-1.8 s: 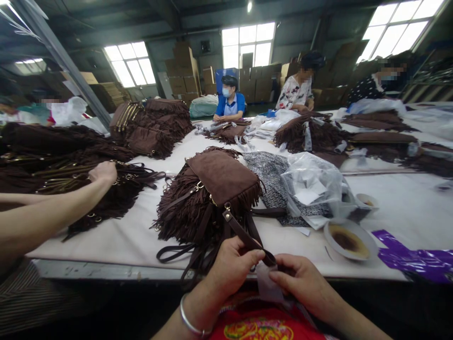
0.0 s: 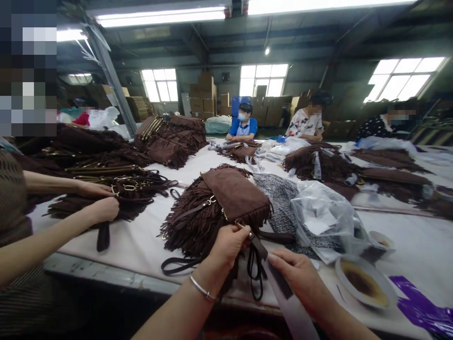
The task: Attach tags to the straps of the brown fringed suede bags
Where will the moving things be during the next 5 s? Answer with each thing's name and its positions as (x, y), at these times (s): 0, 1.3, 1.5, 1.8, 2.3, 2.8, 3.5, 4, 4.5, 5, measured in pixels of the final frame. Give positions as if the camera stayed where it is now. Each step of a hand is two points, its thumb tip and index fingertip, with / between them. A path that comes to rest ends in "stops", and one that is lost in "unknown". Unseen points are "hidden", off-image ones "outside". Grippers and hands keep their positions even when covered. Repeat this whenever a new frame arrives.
clear plastic strap sleeve: (288, 300) (256, 264) (256, 268) (260, 291) (253, 280) (232, 269) (234, 272) (232, 249) (233, 252) (233, 263)
left hand: (254, 226)/(251, 234) (237, 239)/(242, 243) (237, 242)/(243, 246) (240, 262)/(245, 266) (233, 245)/(237, 251) (230, 223)/(234, 227) (237, 237)/(240, 249) (236, 238)/(237, 249) (244, 246)/(242, 253) (238, 250)/(238, 265)
right hand: (267, 257)/(265, 266) (244, 227)/(242, 230) (245, 229)/(242, 225) (247, 245)/(244, 230) (240, 237)/(235, 226) (238, 221)/(240, 230) (237, 221)/(241, 226) (238, 217)/(245, 221) (236, 232)/(232, 249) (235, 212)/(235, 229)

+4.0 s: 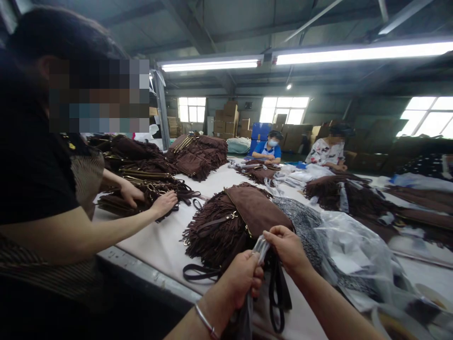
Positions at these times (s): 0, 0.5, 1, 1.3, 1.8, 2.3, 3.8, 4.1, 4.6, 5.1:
clear plastic strap sleeve: (256, 262) (258, 264) (258, 275) (251, 307) (259, 289) (256, 269) (251, 284) (251, 279) (271, 278) (270, 273)
left hand: (262, 251)/(261, 263) (270, 259)/(267, 268) (264, 261)/(263, 278) (259, 276)/(267, 299) (270, 262)/(265, 276) (267, 268)/(262, 280) (263, 247)/(264, 262) (263, 244)/(264, 259) (274, 253)/(273, 253) (262, 248)/(272, 264)
right hand: (264, 231)/(270, 237) (262, 245)/(256, 262) (260, 226)/(260, 242) (261, 228)/(261, 244) (261, 232)/(261, 249) (266, 229)/(256, 242) (258, 235)/(260, 252) (260, 241)/(260, 254) (267, 289)/(260, 302) (266, 274)/(262, 289)

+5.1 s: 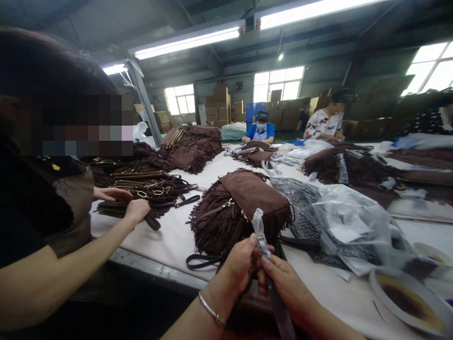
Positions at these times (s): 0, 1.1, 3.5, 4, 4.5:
clear plastic strap sleeve: (265, 255) (258, 250) hidden hidden (255, 236)
left hand: (255, 232)/(267, 246) (262, 247)/(264, 258) unknown
right hand: (261, 256)/(258, 270) (255, 269)/(259, 288) (417, 242)/(418, 251) (430, 269)/(437, 284) (289, 253)/(296, 269)

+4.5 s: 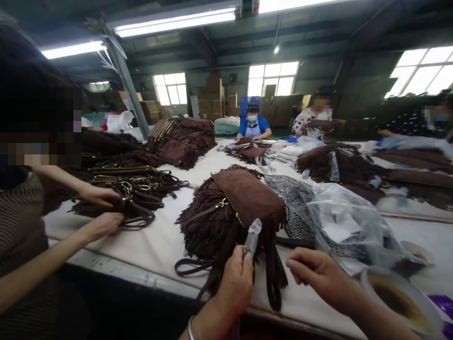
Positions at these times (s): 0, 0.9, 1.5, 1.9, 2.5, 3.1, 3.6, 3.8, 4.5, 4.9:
brown fringed suede bag: (248, 196) (244, 197) (247, 198) (247, 198) (246, 199) (241, 201) (240, 201) (240, 201) (257, 206) (274, 213)
clear plastic strap sleeve: (251, 242) (252, 246) (251, 247) (249, 250) (250, 256) (240, 261) (235, 268) (238, 265) (254, 258) (265, 265)
left hand: (252, 253)/(253, 260) (243, 263)/(243, 242) (247, 251)/(253, 261) (251, 253)/(252, 261) (253, 262)/(254, 268) (242, 262)/(250, 263) (241, 261)/(249, 266) (242, 258)/(246, 275) (251, 261)/(253, 272) (259, 264)/(262, 280)
right hand: (288, 262)/(296, 279) (247, 244)/(258, 258) (256, 253)/(252, 253) (253, 254)/(251, 256) (242, 255)/(247, 259) (238, 258)/(228, 253) (231, 262)/(236, 261) (237, 262)/(237, 265) (264, 254)/(261, 252) (264, 268)/(264, 279)

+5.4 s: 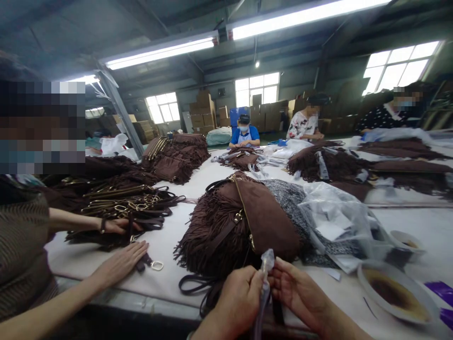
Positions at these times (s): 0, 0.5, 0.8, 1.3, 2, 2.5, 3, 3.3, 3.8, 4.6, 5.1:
brown fringed suede bag: (265, 219) (272, 209) (256, 193) (238, 204) (242, 200) (241, 201) (242, 203) (238, 203) (239, 201) (236, 203) (236, 205)
clear plastic strap sleeve: (265, 272) (280, 254) (278, 233) (273, 242) (274, 240) (272, 234) stops
clear plastic strap sleeve: hidden hidden hidden hidden hidden hidden hidden hidden (332, 225) (277, 265) (283, 278)
left hand: (263, 268)/(262, 285) (265, 226)/(265, 235) (258, 214)/(258, 221) (259, 231)/(262, 234) (249, 209)/(246, 221) (269, 243)/(267, 246) (266, 244)/(265, 248) (265, 242)/(265, 249) (268, 243)/(268, 249) (266, 242)/(268, 246) (272, 246)/(271, 257)
right hand: (275, 258)/(266, 263) (276, 221)/(276, 219) (271, 197)/(265, 191) (281, 233)/(285, 226) (280, 237)/(280, 250) (332, 230)/(326, 233) (335, 234)/(326, 231) (334, 231)/(330, 235) (338, 218)/(335, 224) (280, 272)/(290, 276) (276, 275)/(288, 280)

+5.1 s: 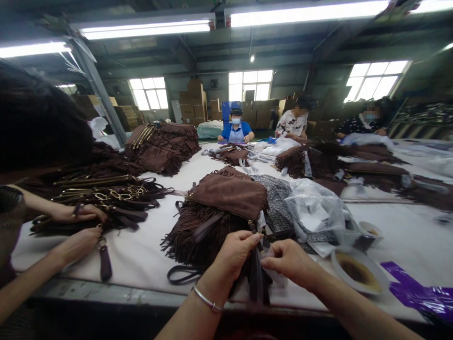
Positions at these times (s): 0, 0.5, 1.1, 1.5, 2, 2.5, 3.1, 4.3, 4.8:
clear plastic strap sleeve: (270, 264) (258, 258) (248, 248) (247, 237) (248, 230) (244, 231) (240, 233) (243, 231) hidden
left hand: (263, 236)/(260, 246) (252, 240)/(251, 246) (243, 236)/(245, 241) (242, 225)/(245, 230) (250, 226)/(251, 232) (247, 233)/(250, 240) (241, 234)/(246, 243) (249, 229)/(246, 241) unknown
right hand: (264, 262)/(275, 266) (251, 236)/(259, 247) (250, 236)/(259, 247) (251, 231)/(256, 240) (264, 229)/(258, 226) (253, 236)/(248, 238) (244, 231)/(242, 233) (370, 210)/(368, 215) (371, 229)/(371, 233)

